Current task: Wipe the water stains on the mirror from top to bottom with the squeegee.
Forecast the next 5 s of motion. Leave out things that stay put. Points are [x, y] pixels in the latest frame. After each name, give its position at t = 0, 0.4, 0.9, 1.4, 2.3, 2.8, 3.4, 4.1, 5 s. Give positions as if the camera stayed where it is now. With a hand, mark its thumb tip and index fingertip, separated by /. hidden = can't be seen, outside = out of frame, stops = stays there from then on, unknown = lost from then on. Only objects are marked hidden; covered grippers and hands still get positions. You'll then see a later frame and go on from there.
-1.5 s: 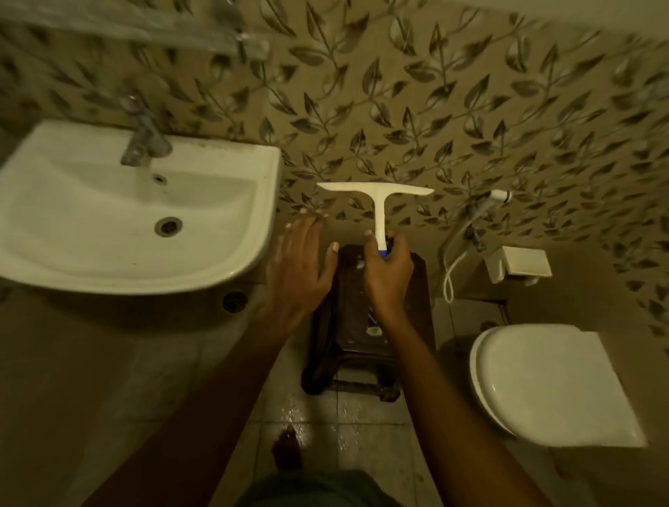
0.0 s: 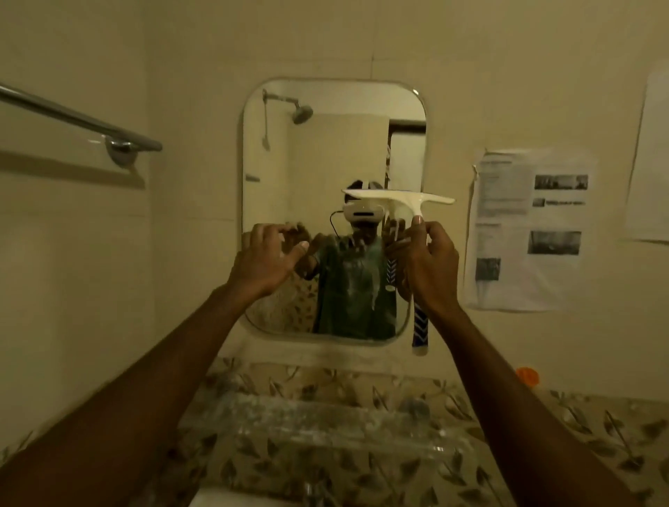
white squeegee with blue patterned handle: [418, 230] [417, 136] [406, 119] [404, 174] [414, 112] [410, 151] [406, 195] [402, 205] [404, 193]
left hand: [303, 243]/[287, 230] [270, 182]/[249, 177] [241, 157]/[243, 180] [242, 156]/[244, 186] [237, 160]/[243, 191] [236, 162]/[244, 194] [238, 167]/[244, 197] [237, 182]/[243, 211] [236, 198]/[242, 226]
right hand: [418, 221]/[406, 232] [417, 119]/[410, 135] [404, 90]/[402, 115] [398, 147]/[393, 175] [405, 81]/[408, 113] [402, 119]/[400, 153] [399, 167]/[398, 198] [398, 175]/[392, 203] [399, 165]/[395, 196]

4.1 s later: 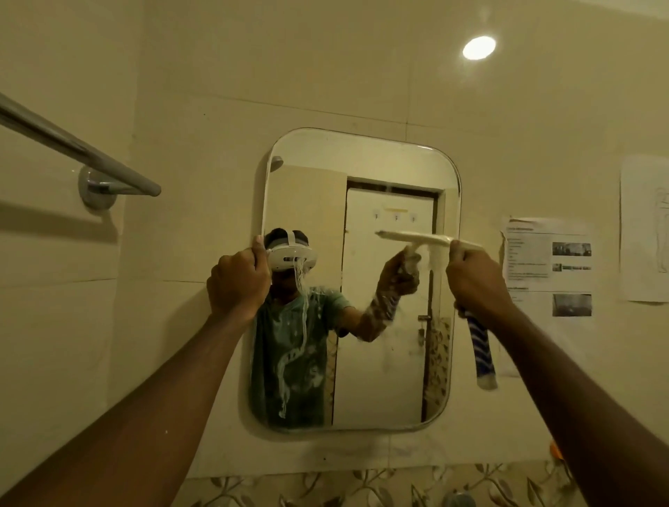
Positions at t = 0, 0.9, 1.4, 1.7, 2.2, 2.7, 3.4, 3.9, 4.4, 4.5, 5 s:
white squeegee with blue patterned handle: [463, 272] [466, 260] [473, 254] [468, 242] [472, 257] [466, 326] [461, 358] [446, 411] [448, 387] [444, 412] [448, 376]
left hand: [257, 239]/[256, 273] [255, 258]/[255, 292] [257, 265]/[253, 299] [257, 264]/[252, 296] [257, 262]/[251, 291] [254, 269]/[255, 296] [250, 271]/[255, 300] [249, 277]/[254, 309] [249, 283]/[254, 312] [248, 285]/[254, 313] [249, 290]/[253, 318]
right hand: [453, 240]/[445, 269] [456, 230]/[448, 261] [465, 224]/[456, 257] [457, 214]/[450, 242] [462, 228]/[454, 258] [458, 303]/[450, 339] [453, 334]/[444, 368] [441, 396]/[431, 427] [445, 370]/[433, 398] [442, 396]/[431, 427] [446, 355]/[434, 386]

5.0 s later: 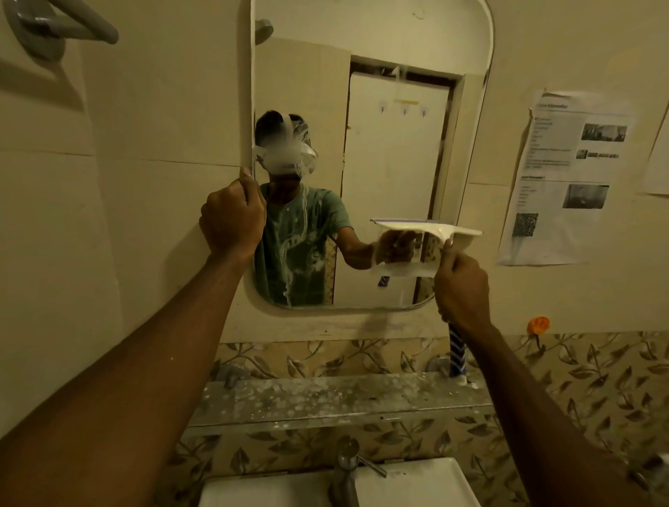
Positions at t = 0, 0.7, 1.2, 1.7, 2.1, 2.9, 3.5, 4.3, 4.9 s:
white squeegee with blue patterned handle: [447, 260] [443, 287] [441, 298] [423, 345] [442, 278] [454, 26] [449, 60] [452, 19] [445, 38]
left hand: [242, 172]/[250, 203] [242, 174]/[249, 206] [243, 174]/[248, 203] [243, 176]/[248, 206] [237, 153]/[239, 184] [245, 47]/[252, 86] stops
right hand: [448, 241]/[432, 270] [444, 270]/[430, 299] [441, 280]/[426, 307] [423, 328]/[409, 357] [446, 256]/[426, 290] outside/[441, 8] [453, 11]/[431, 70] outside/[434, 23] outside/[427, 40]

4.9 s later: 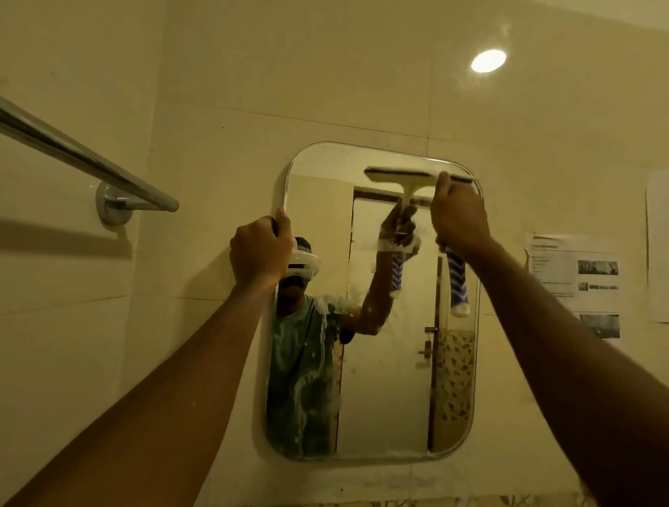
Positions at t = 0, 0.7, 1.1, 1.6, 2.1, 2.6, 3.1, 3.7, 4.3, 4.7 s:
white squeegee with blue patterned handle: [445, 205] [449, 207] [431, 301] [426, 281] [431, 280] [428, 388] [421, 398] [425, 397] [426, 410] [422, 479]
left hand: [280, 208]/[280, 236] [280, 208]/[280, 239] [278, 208]/[277, 241] [277, 227]/[277, 253] [278, 240]/[275, 265] [275, 270]/[270, 301] [273, 287]/[266, 313] [271, 315]/[268, 347] [269, 338]/[264, 372] [266, 353]/[263, 385]
right hand: [443, 170]/[430, 206] [448, 174]/[434, 206] [428, 277]/[416, 314] [423, 260]/[408, 295] [426, 251]/[415, 285] [425, 367]/[410, 400] [421, 381]/[406, 414] [424, 373]/[409, 405] [424, 386]/[409, 421] [419, 453]/[408, 499]

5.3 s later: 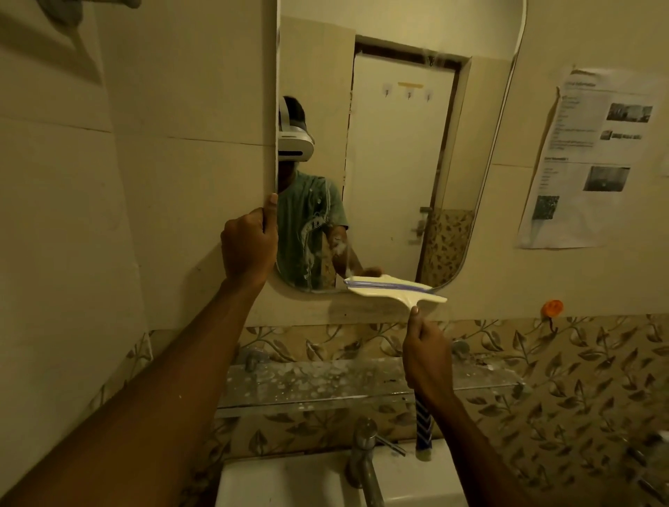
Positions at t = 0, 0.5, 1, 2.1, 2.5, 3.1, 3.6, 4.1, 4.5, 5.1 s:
white squeegee with blue patterned handle: [415, 325] [419, 118] [388, 43] [362, 133] [370, 92] [348, 150] [345, 230] [351, 309] [348, 245] [366, 302]
left hand: [274, 198]/[272, 231] [260, 57]/[265, 102] [247, 3]/[275, 65] outside/[280, 74] outside/[279, 70] [267, 41]/[274, 83] [264, 68]/[276, 107] [261, 90]/[271, 120] [263, 110]/[271, 142] [264, 148]/[272, 176]
right hand: [416, 307]/[401, 342] [420, 87]/[401, 123] outside/[367, 40] [357, 104]/[339, 142] [362, 64]/[349, 96] [340, 135]/[329, 160] [338, 220]/[328, 240] [342, 304]/[341, 323] [336, 241]/[331, 254] [359, 308]/[364, 316]

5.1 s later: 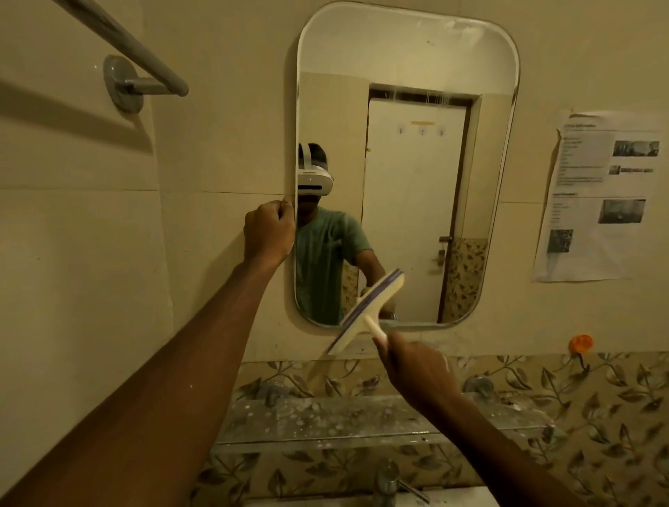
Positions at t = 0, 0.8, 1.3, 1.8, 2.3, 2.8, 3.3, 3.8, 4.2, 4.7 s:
white squeegee with blue patterned handle: [382, 338] [460, 326] [392, 295] [376, 262] [479, 250] [393, 233] [362, 203] [493, 196] [362, 143] [472, 123]
left hand: [285, 198]/[292, 220] [279, 217]/[294, 236] [278, 216]/[294, 234] [282, 192]/[293, 220] [283, 188]/[293, 218] [278, 155]/[295, 180] [280, 128]/[299, 156] [281, 122]/[296, 154] [277, 82]/[298, 114] [283, 47]/[296, 88]
right hand: [374, 343]/[380, 352] [451, 329]/[466, 331] [389, 288]/[389, 283] [377, 246]/[376, 250] [483, 233]/[496, 260] [396, 216]/[382, 216] [357, 186]/[368, 207] [492, 178]/[500, 202] [355, 120]/[372, 142] [472, 104]/[489, 134]

